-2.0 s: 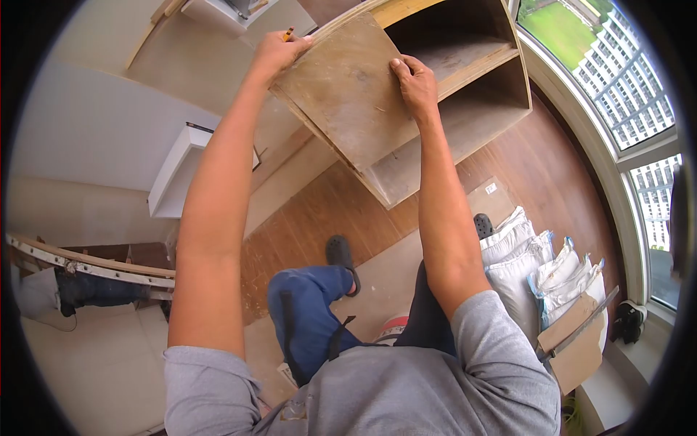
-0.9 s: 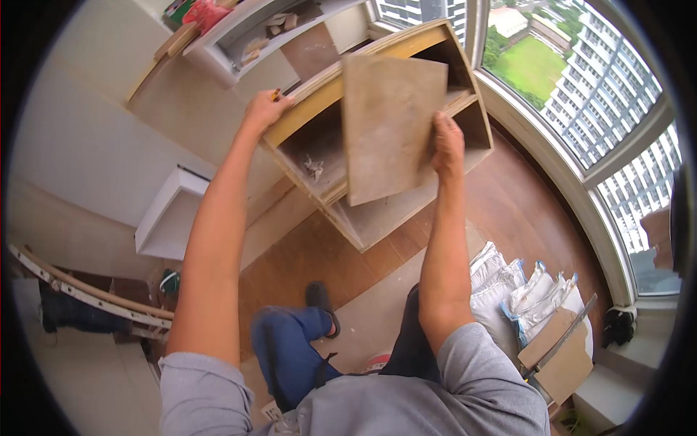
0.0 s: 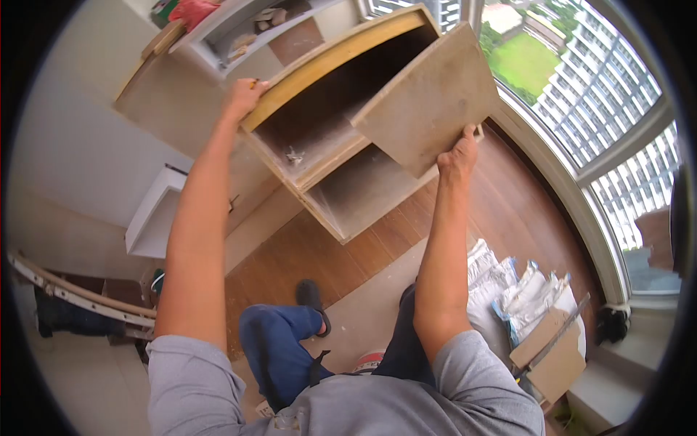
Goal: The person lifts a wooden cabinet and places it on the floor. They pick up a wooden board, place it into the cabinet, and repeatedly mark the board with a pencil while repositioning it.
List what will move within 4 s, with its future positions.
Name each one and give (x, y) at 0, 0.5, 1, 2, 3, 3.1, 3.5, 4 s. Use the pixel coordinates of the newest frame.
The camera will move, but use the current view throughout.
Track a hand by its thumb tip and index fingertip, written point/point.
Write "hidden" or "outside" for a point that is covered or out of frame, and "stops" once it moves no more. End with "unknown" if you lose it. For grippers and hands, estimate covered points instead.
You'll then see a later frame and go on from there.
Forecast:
wooden cabinet with shelf: (359, 125) (359, 125) (359, 125) (381, 132) (393, 150) (395, 166) (374, 166) (364, 159)
square plywood board: (430, 100) (567, 252) (560, 371) stops
yellow pencil: (256, 84) (252, 87) (248, 97) (238, 126) (281, 168) (253, 187) (213, 175) (206, 165)
left hand: (266, 79)/(256, 89) (268, 85)/(259, 84) (276, 91)/(269, 91) (279, 99)/(268, 108) (332, 159)/(315, 161) (314, 171)/(296, 172) (256, 153)/(240, 159) (246, 143)/(230, 150)
right hand: (473, 119)/(460, 109) (596, 275)/(588, 266) (578, 383)/(575, 378) (326, 177)/(333, 182) (380, 226)/(383, 227) (371, 240)/(373, 244) (341, 235)/(353, 244) (433, 212)/(451, 220)

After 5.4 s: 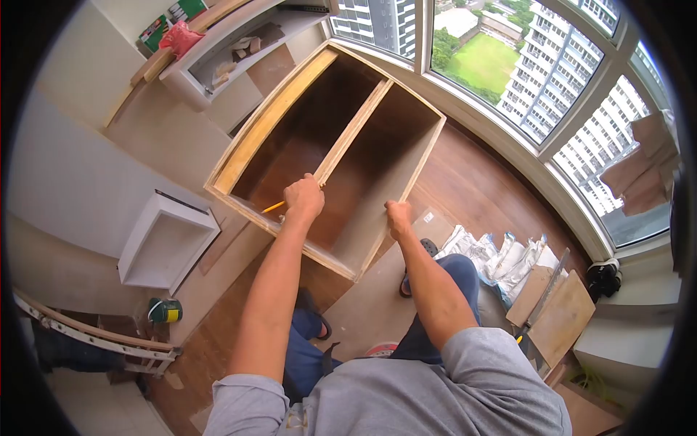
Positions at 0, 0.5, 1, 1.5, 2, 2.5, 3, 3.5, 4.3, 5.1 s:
wooden cabinet with shelf: (332, 158) (337, 172) (334, 188) (327, 187) (326, 193) stops
square plywood board: (562, 318) (562, 318) (562, 318) (562, 318) (562, 318) (562, 318) (561, 318) (564, 317) (619, 267) (242, 192)
yellow pencil: (283, 203) (272, 215) (266, 234) (257, 233) (244, 229) (269, 317) (280, 314) (279, 313) (279, 315) (219, 252)
left hand: (319, 189)/(308, 182) (312, 209)/(300, 200) (306, 227)/(295, 218) (296, 223)/(285, 214) (285, 215)/(272, 211) (307, 315)/(293, 290) (312, 309)/(306, 292) (313, 310)/(306, 290) (313, 311)/(301, 291) (214, 228)/(218, 229)
right hand: (385, 201)/(387, 205) (380, 230)/(388, 226) (376, 241)/(387, 234) (365, 232)/(380, 231) (355, 215)/(369, 226) (569, 282)/(567, 280) (559, 332)/(570, 338) (569, 334)/(563, 335) (606, 311)/(604, 293) (257, 208)/(261, 204)

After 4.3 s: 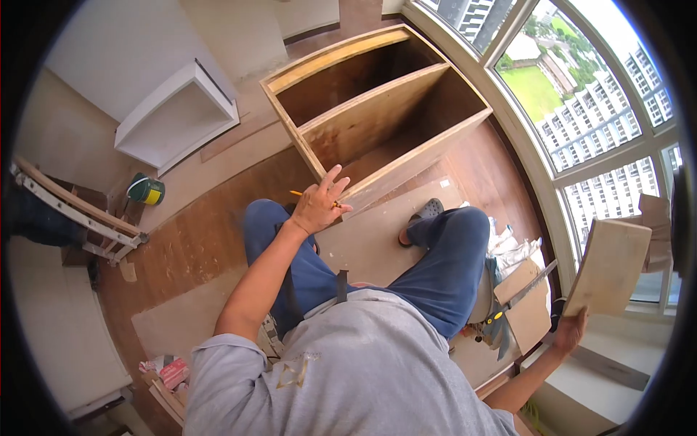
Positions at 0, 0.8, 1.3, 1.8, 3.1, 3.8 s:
square plywood board: (608, 269) (330, 74) (317, 78) (318, 79) (320, 79) (386, 94)
yellow pencil: (310, 197) (265, 118) (278, 104) (274, 101) (263, 106) hidden
left hand: (349, 204)/(346, 179) (273, 93)/(275, 97) (293, 97)/(289, 107) (287, 95)/(281, 103) (268, 94)/(268, 103) (317, 135)/(314, 142)
right hand: (587, 308)/(587, 294) (325, 92)/(327, 92) (317, 94)/(318, 96) (313, 96)/(311, 100) (318, 89)/(316, 90) (404, 140)/(396, 129)

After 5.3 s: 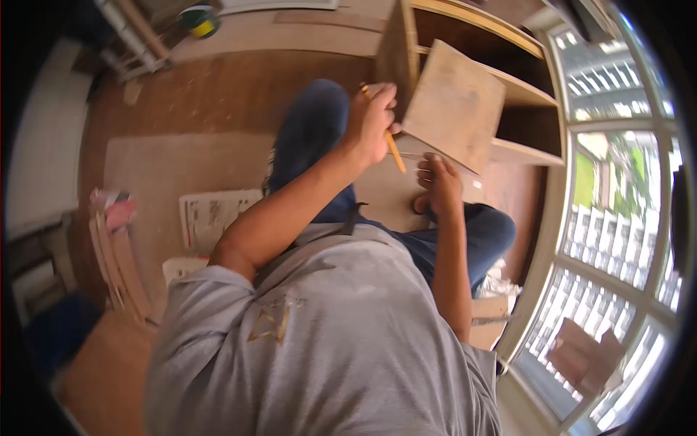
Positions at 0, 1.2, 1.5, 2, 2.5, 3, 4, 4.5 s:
yellow pencil: (384, 131) hidden hidden (276, 158) (355, 140) (409, 132) (402, 134) (415, 132)
left hand: (391, 83)/(395, 88) (222, 309)/(219, 317) (202, 285)/(194, 291) (305, 123)/(303, 101) (454, 166)/(471, 138) (444, 158)/(466, 137) (448, 159)/(463, 136) (447, 127)/(436, 96)
right hand: (436, 152)/(425, 154) (442, 155)/(433, 153) (432, 153)/(426, 155) (454, 166)/(445, 170) (447, 163)/(439, 167) (468, 167)/(458, 168) (472, 170)/(458, 170) (512, 159)/(513, 160)

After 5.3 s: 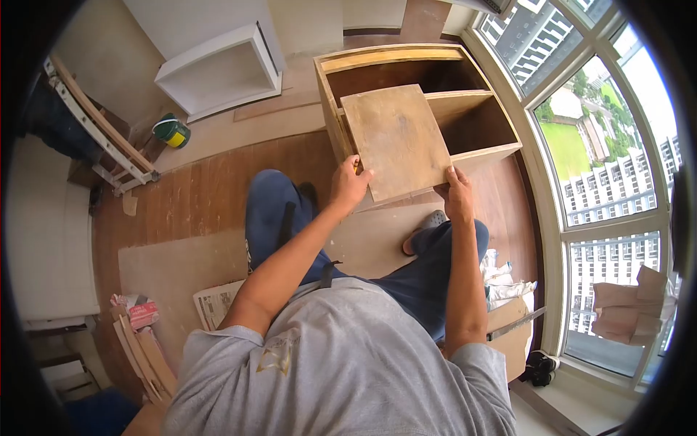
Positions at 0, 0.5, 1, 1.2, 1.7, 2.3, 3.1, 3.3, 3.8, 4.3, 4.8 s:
square plywood board: (396, 140) (391, 128) (372, 88) (368, 89) (366, 93) (365, 92) (361, 91) (361, 91) (360, 91) (360, 87) (359, 85)
yellow pencil: (356, 166) (348, 149) (331, 97) (330, 93) (322, 88) (320, 88) (318, 101) (318, 101) (321, 90) stops
left hand: (371, 169)/(360, 159) (359, 150)/(349, 141) (341, 93)/(335, 95) (340, 91)/(332, 95) (338, 88)/(331, 90) (338, 84)/(329, 85) (338, 84)/(327, 80) (339, 84)/(328, 80) (336, 89)/(328, 83) (339, 84)/(331, 80) (339, 82)/(332, 79)
right hand: (449, 163)/(441, 161) (438, 146)/(432, 147) (413, 90)/(407, 92) (407, 86)/(403, 90) (406, 87)/(410, 90) (422, 87)/(424, 85) (416, 98)/(417, 105) (414, 98)/(416, 107) (411, 98)/(413, 107) (413, 85)/(409, 96) (409, 81)/(400, 88)

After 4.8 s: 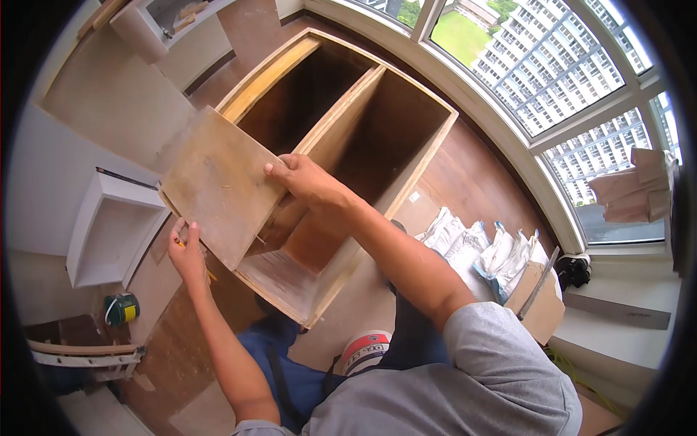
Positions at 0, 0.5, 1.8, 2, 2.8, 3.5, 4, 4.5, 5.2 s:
square plywood board: (222, 185) (303, 89) (386, 58) (407, 53) (382, 61) (426, 60) stops
small metal nail: (261, 241) (260, 121) (359, 93) (379, 77) (371, 106) hidden hidden hidden hidden
left hand: (196, 219)/(188, 216) (169, 222)/(175, 226) (162, 220)/(167, 218) stops
right hand: (266, 163)/(264, 175) (331, 118)/(319, 103) (410, 90)/(401, 83) (423, 90)/(413, 85) (410, 86)/(399, 82) (445, 86)/(434, 80) (440, 84)/(430, 78) (439, 84)/(429, 78) (448, 98)/(435, 88)

